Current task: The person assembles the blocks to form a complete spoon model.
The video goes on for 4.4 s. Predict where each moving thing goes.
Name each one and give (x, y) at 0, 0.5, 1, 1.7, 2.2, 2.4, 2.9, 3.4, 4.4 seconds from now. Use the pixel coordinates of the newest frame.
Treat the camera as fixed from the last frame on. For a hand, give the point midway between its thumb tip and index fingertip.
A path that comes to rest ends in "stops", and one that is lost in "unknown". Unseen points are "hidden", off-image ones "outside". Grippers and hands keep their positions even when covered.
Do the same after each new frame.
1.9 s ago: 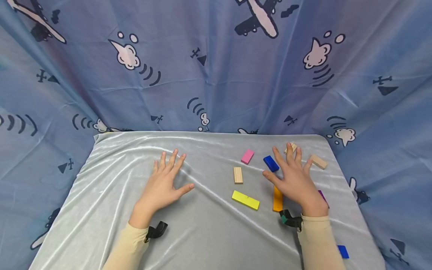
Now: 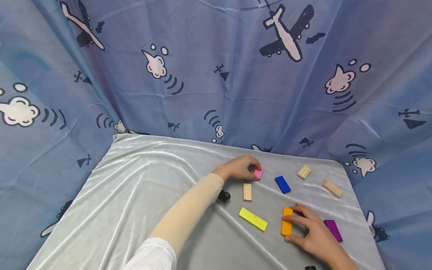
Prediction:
pink block: (259, 173) (256, 172) (242, 167) (218, 192) (215, 215) (214, 221) (213, 221) (211, 223) (210, 224)
left hand: (265, 174) (263, 173) (250, 168) (226, 194) (223, 219) (222, 223) (220, 225) (217, 226) (217, 228)

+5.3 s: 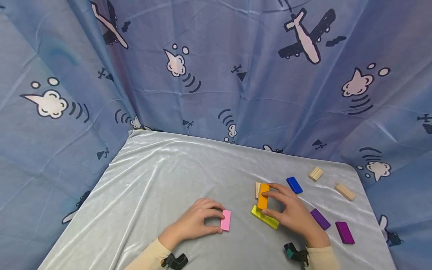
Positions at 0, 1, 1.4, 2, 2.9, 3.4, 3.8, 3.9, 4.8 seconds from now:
orange block: (263, 197) (233, 195) stops
right hand: (268, 203) (238, 201) (235, 202) (235, 202) (235, 203) (241, 203) (264, 209) (268, 210) (320, 224)

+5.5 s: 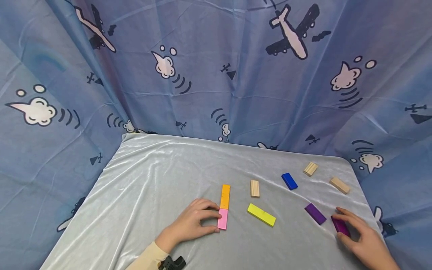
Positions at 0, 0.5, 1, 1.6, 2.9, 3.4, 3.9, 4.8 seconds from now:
magenta block: (341, 226) (341, 225) (340, 225) (336, 222) (276, 217) (255, 225) (234, 235) (220, 240)
right hand: (337, 222) (343, 227) (343, 226) (339, 223) (282, 222) (261, 230) (240, 241) (227, 245)

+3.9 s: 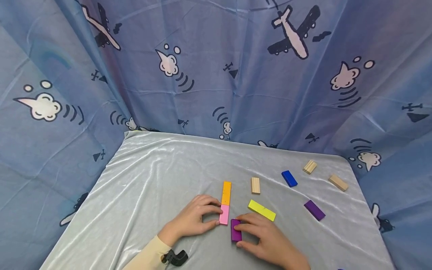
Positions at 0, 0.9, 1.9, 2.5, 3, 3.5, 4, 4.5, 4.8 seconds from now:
magenta block: (236, 230) (222, 235) stops
right hand: (242, 236) (229, 240) (227, 240) (233, 229) (248, 221) (272, 213) (304, 213) (321, 215) (323, 217)

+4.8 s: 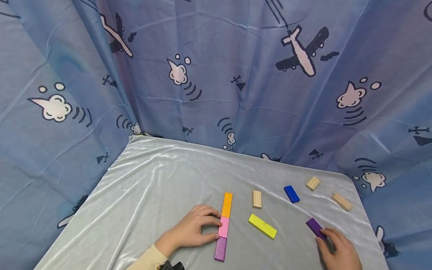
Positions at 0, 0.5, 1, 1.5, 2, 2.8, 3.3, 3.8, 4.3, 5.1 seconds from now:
dark purple block: (317, 229) (316, 228) (313, 224) (299, 212) (285, 202) (262, 193) (247, 189) (234, 186) (230, 187) (230, 189)
right hand: (326, 234) (326, 235) (324, 230) (310, 218) (295, 208) (272, 197) (257, 193) (244, 188) (240, 189) (241, 192)

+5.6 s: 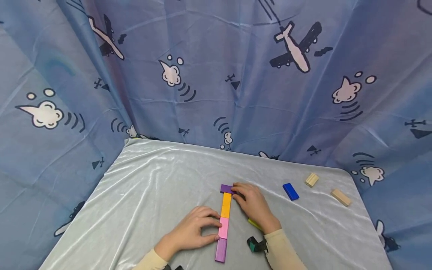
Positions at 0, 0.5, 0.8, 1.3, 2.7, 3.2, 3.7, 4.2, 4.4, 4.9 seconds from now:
long yellow block: (254, 224) (254, 224) (254, 224) (254, 224) (260, 225) (261, 225) (259, 222) (255, 215) (254, 212) (249, 206)
right hand: (239, 192) (242, 194) (249, 198) (263, 209) (272, 234) (273, 234) (272, 228) (269, 220) (269, 217) (264, 211)

